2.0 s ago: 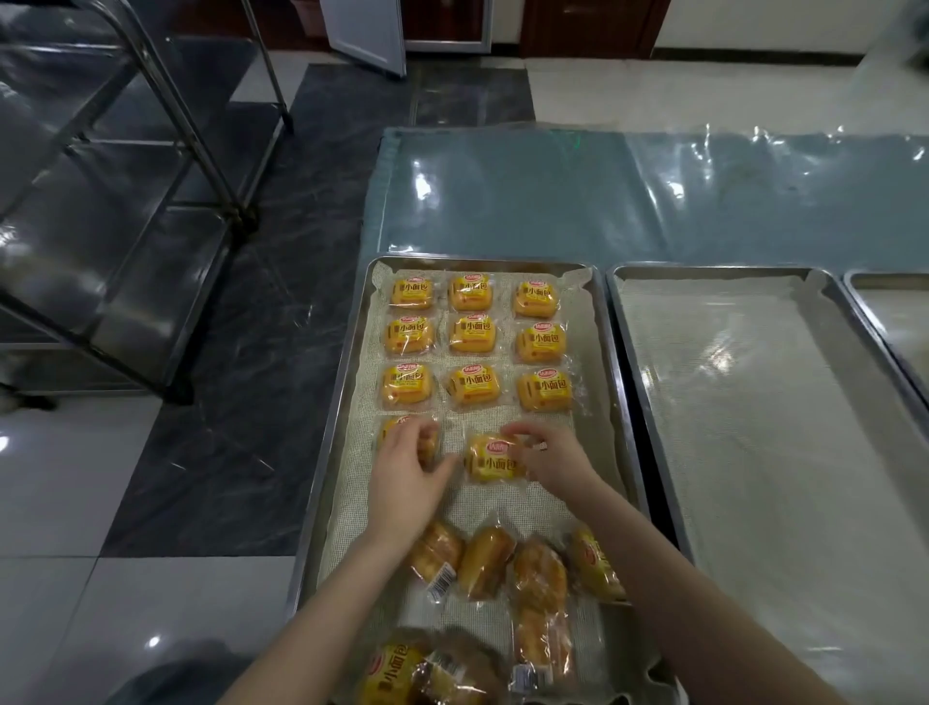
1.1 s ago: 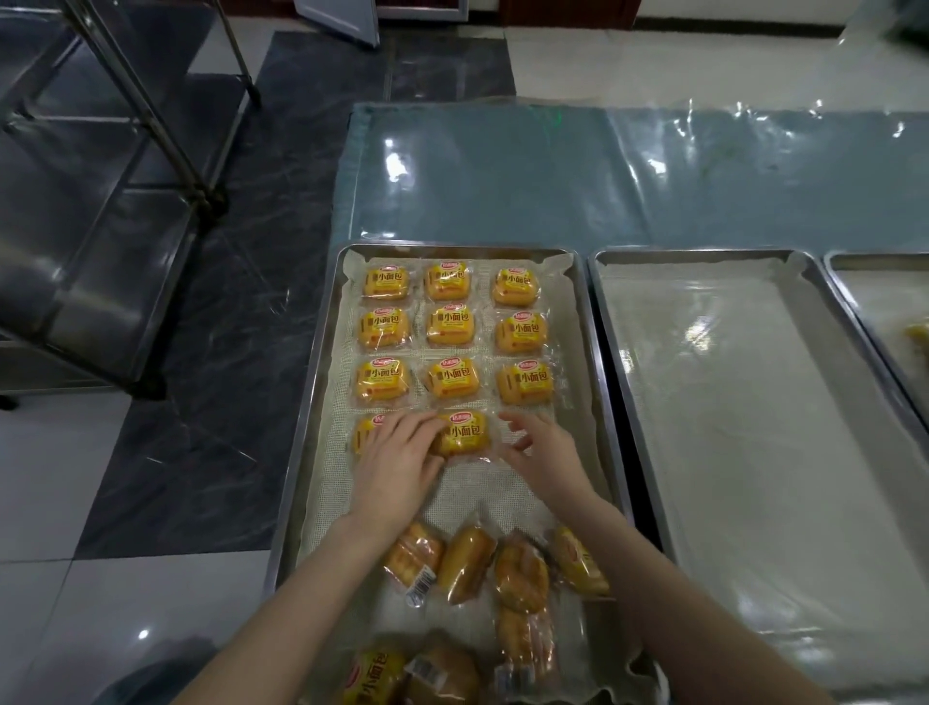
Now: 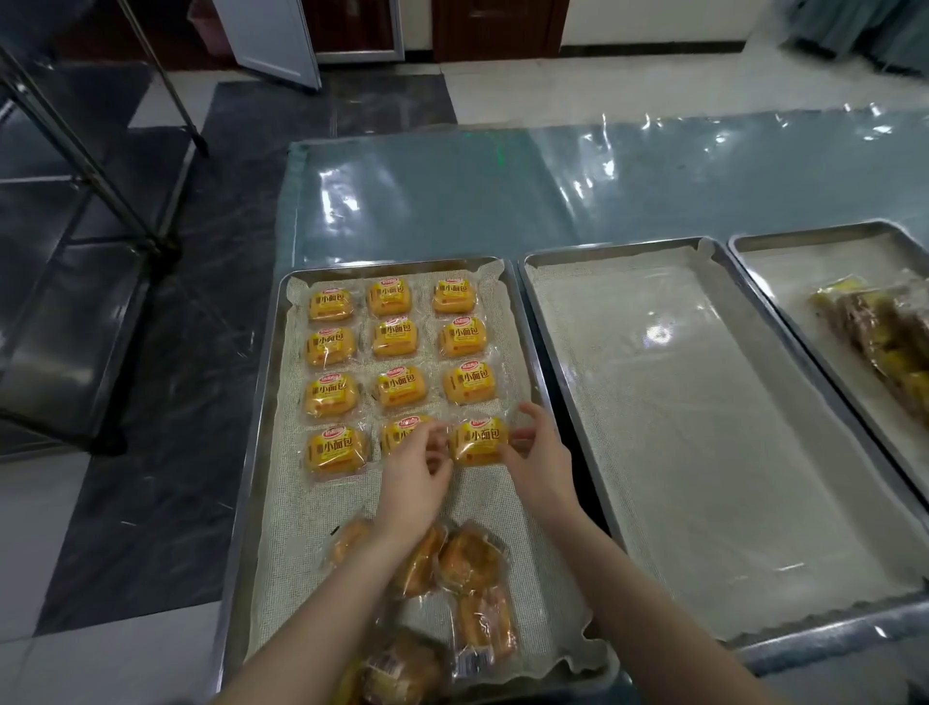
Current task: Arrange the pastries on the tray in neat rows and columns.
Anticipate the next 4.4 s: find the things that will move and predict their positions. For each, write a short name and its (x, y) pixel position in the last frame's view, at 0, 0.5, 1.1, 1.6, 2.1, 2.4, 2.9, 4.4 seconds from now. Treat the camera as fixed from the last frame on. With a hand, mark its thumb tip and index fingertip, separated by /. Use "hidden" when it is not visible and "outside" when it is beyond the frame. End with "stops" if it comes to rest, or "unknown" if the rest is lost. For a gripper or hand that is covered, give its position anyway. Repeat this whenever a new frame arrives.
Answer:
wrapped bun with yellow label: (350, 541) (350, 541) (350, 541) (348, 567) (322, 531) (324, 523) (329, 516) (330, 509)
wrapped bun with yellow label: (422, 561) (422, 561) (422, 561) (422, 561) (422, 561) (422, 561) (422, 561) (403, 490)
left hand: (453, 460)/(452, 423) (462, 440)/(469, 407) (416, 457)/(419, 426) (360, 557)/(346, 521) (323, 542)/(309, 518) (304, 558)/(307, 508) (318, 530)/(314, 486) (382, 500)/(372, 476)
right hand: (498, 436)/(515, 406) (506, 435)/(505, 406) (476, 455)/(467, 436) (394, 507)/(420, 551) (367, 520)/(364, 505) (358, 526)/(358, 497) (352, 527)/(342, 492) (425, 502)/(424, 473)

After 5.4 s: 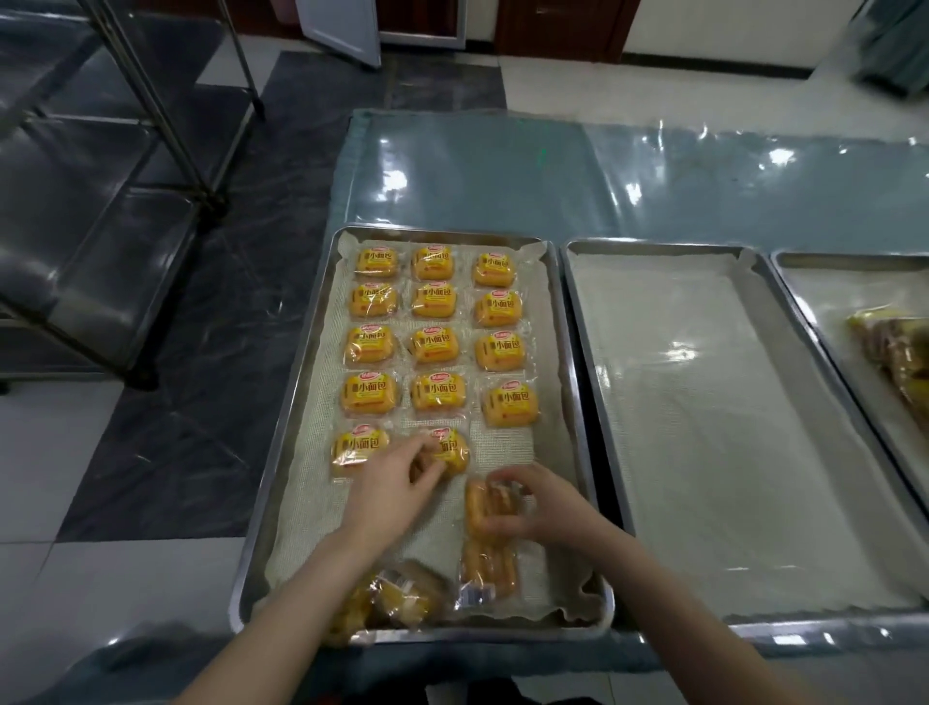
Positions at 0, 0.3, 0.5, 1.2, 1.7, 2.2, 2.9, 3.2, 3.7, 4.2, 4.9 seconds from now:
wrapped bun with yellow label: (491, 507) (497, 500) (506, 485) (521, 448) stops
wrapped bun with yellow label: (488, 568) (488, 568) (488, 568) (488, 568) (488, 568) (488, 568) (488, 568) (487, 564) (485, 522) (399, 523) (337, 527)
left hand: (442, 464)/(442, 447) (465, 514)/(489, 479) (493, 484)/(494, 458) (526, 458)/(509, 428) (500, 423)/(498, 404) (499, 464)/(502, 425) (459, 474)/(464, 441) (426, 546)/(429, 537) (452, 492)/(459, 489) (376, 498)/(379, 480) (332, 514)/(330, 477)
right hand: (480, 526)/(485, 478) (509, 497)/(515, 483) (528, 499)/(513, 488) (542, 459)/(553, 427) (522, 445)/(534, 393) (517, 473)/(516, 430) (512, 494)/(499, 465) (481, 575)/(467, 511) (467, 537)/(467, 479) (432, 516)/(431, 474) (384, 530)/(380, 494)

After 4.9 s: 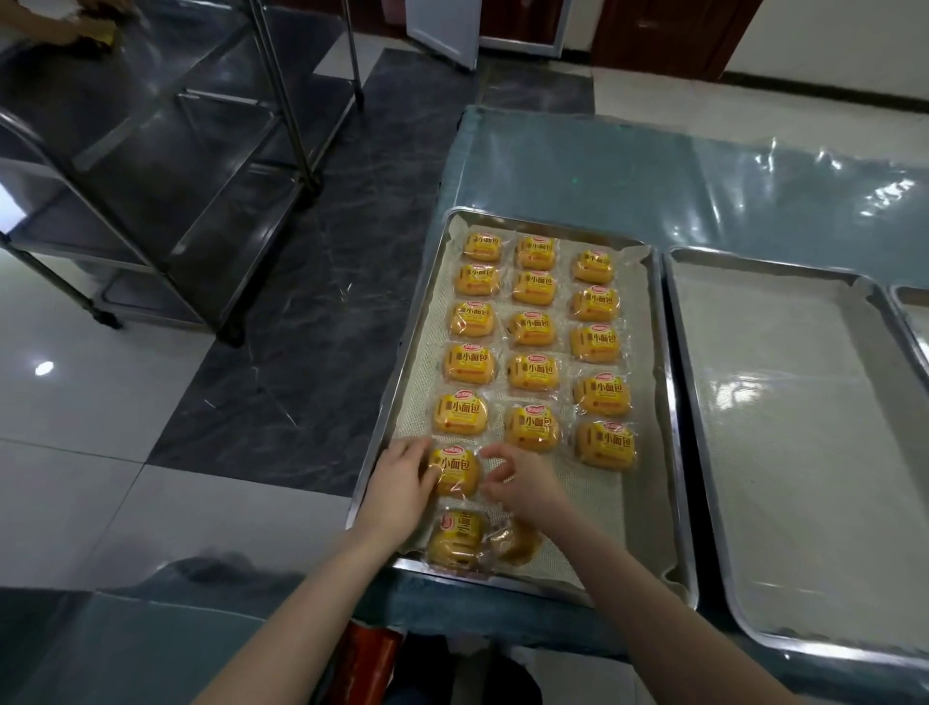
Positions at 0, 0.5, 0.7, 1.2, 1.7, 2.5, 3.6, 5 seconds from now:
wrapped bun with yellow label: (514, 539) (524, 548) (540, 498) (536, 473) (533, 483) (534, 480) (534, 480) hidden
wrapped bun with yellow label: (457, 536) (457, 536) (457, 536) (457, 536) (457, 536) (469, 537) (622, 495) (630, 501)
left hand: (436, 463)/(435, 431) (492, 479)/(501, 465) (511, 467)/(514, 460) (520, 463)/(519, 449) (514, 472)/(519, 441) (459, 502)/(457, 494) (550, 482)/(550, 444) (602, 511)/(611, 464)
right hand: (479, 486)/(477, 455) (529, 569)/(507, 527) (552, 487)/(545, 478) (565, 469)/(562, 456) (557, 483)/(558, 476) (468, 558)/(465, 508) (625, 495)/(625, 457) (637, 511)/(620, 472)

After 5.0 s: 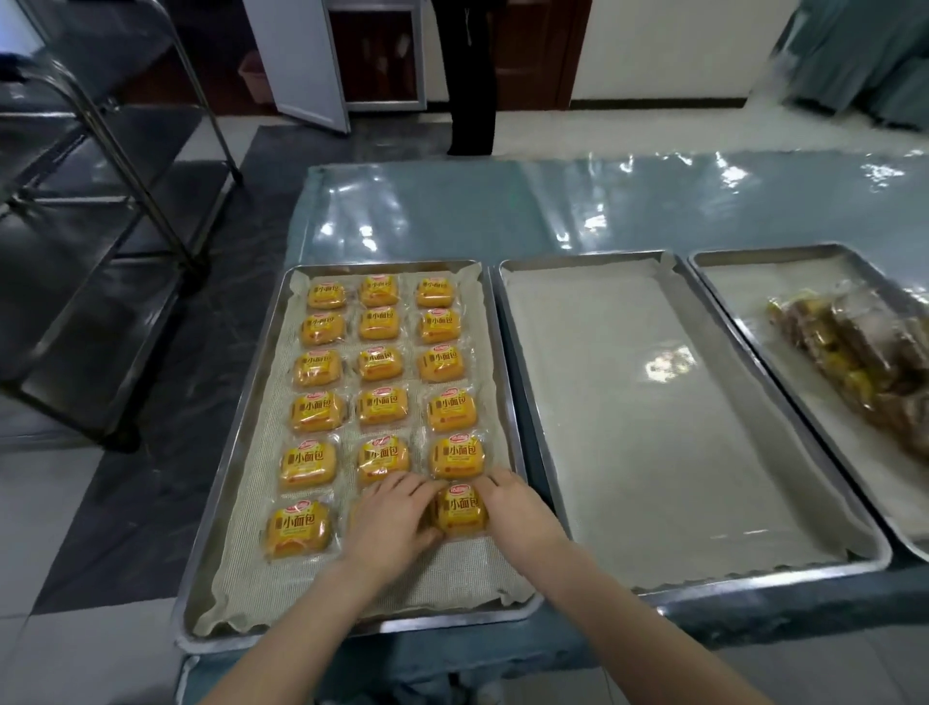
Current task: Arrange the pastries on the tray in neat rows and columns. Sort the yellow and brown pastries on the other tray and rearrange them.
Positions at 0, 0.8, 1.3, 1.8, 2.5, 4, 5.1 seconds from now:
wrapped yellow cake slice: hidden outside outside outside outside outside (736, 425)
wrapped yellow cake slice: hidden outside outside outside outside (888, 413) (615, 421)
wrapped yellow cake slice: hidden outside outside outside outside outside (678, 442)
wrapped yellow cake slice: hidden hidden outside outside hidden (920, 407) (679, 464)
left hand: (447, 524)/(451, 475) (783, 426)/(787, 412) outside outside outside outside/(904, 377) (674, 425)/(616, 400)
right hand: (486, 515)/(467, 481) (920, 459)/(897, 431) outside outside outside outside (712, 439)/(699, 408)

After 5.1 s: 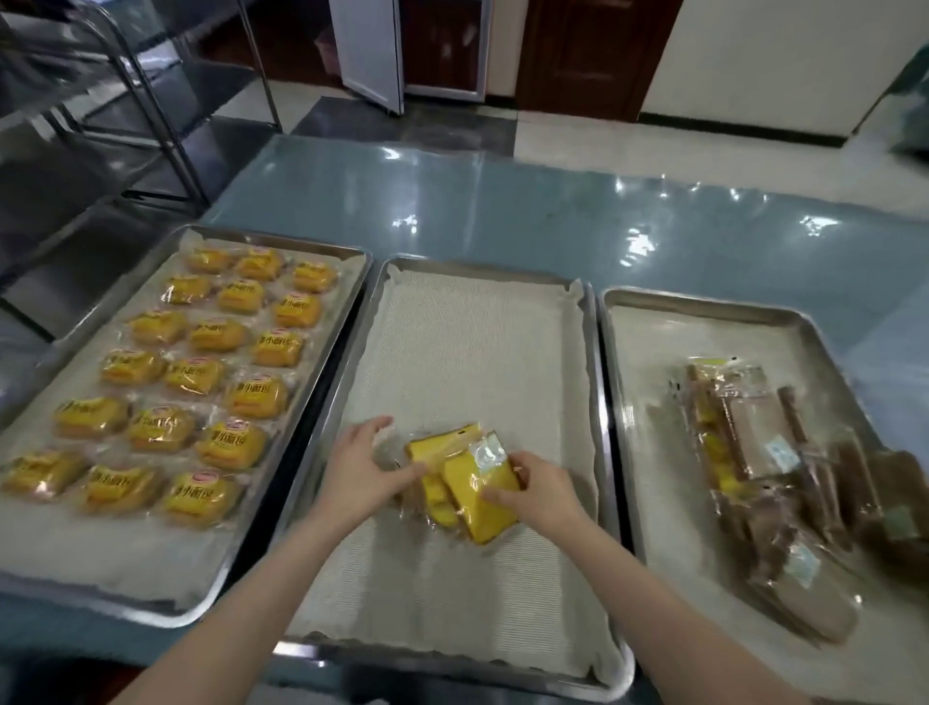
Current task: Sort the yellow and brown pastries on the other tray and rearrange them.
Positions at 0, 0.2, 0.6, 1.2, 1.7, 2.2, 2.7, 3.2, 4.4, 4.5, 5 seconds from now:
wrapped yellow cake slice: (483, 487) (478, 466) (457, 342) (437, 303) (428, 303) stops
wrapped yellow cake slice: (441, 451) (452, 477) (452, 477) (452, 477) (452, 477) (458, 485) (456, 450) (465, 377) (516, 313) stops
wrapped yellow cake slice: (437, 490) (454, 504) (454, 504) (454, 504) (454, 504) (454, 504) (454, 504) (454, 504) (454, 504) (454, 504) (453, 477)
wrapped yellow cake slice: (441, 515) hidden hidden hidden hidden hidden (421, 474) stops
left hand: (431, 470)/(397, 427) (423, 426)/(415, 421) (423, 306)/(424, 321) (397, 297)/(408, 279) (407, 314)/(398, 279) (455, 448)/(450, 426) (446, 420)/(437, 404) (434, 367)/(426, 362) (479, 329)/(478, 307) (461, 356)/(463, 342) (424, 454)/(430, 427)
right hand: (480, 496)/(497, 458) (477, 466)/(492, 432) (454, 354)/(450, 330) (460, 320)/(464, 307) (448, 321)/(452, 294) (465, 430)/(468, 411) (475, 429)/(477, 394) (489, 385)/(485, 353) (537, 335)/(540, 315) (514, 357)/(512, 341) (450, 458)/(452, 428)

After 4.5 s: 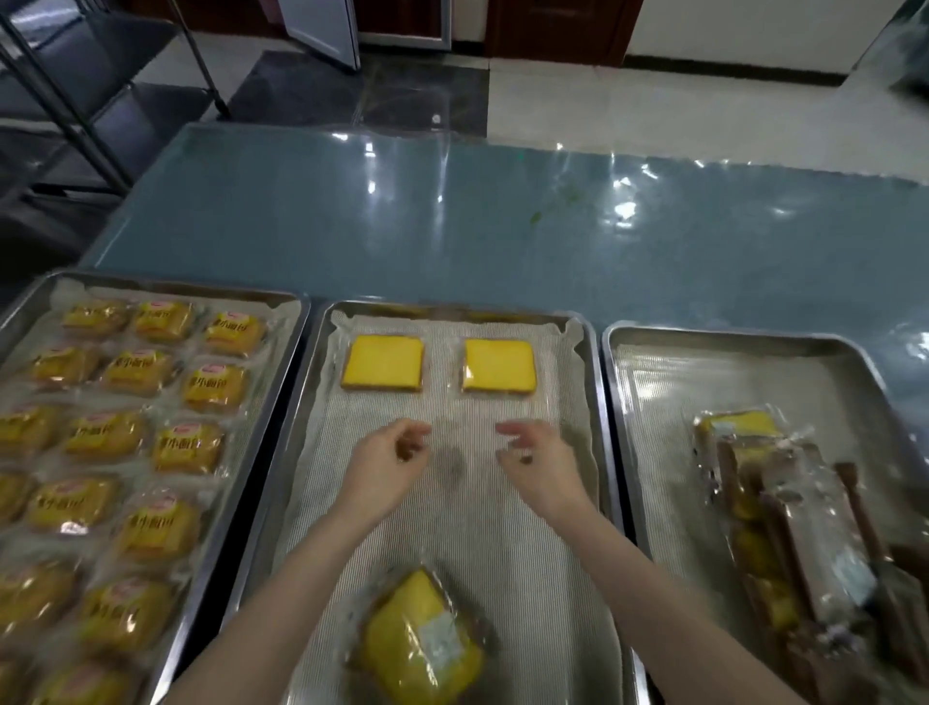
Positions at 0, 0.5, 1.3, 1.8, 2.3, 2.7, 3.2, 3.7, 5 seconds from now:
wrapped yellow cake slice: (421, 640) (425, 636) (410, 608) (384, 473) (373, 437) stops
wrapped yellow cake slice: (374, 690) (374, 690) (374, 690) (374, 690) (374, 690) (398, 677) (431, 620) (458, 568) (543, 472)
left hand: (430, 452)/(431, 429) (383, 621)/(389, 585) (354, 625)/(349, 588) (333, 489)/(330, 466) (344, 481)/(331, 440) (387, 592)/(370, 565) (386, 564)/(395, 555) (424, 585)/(421, 546) (773, 545)/(762, 514)
right hand: (499, 451)/(496, 423) (418, 633)/(420, 576) (442, 615)/(451, 582) (423, 485)/(435, 452) (413, 460)/(424, 428) (448, 600)/(478, 608) (496, 567)/(487, 568) (499, 590)/(507, 555) (806, 541)/(852, 463)

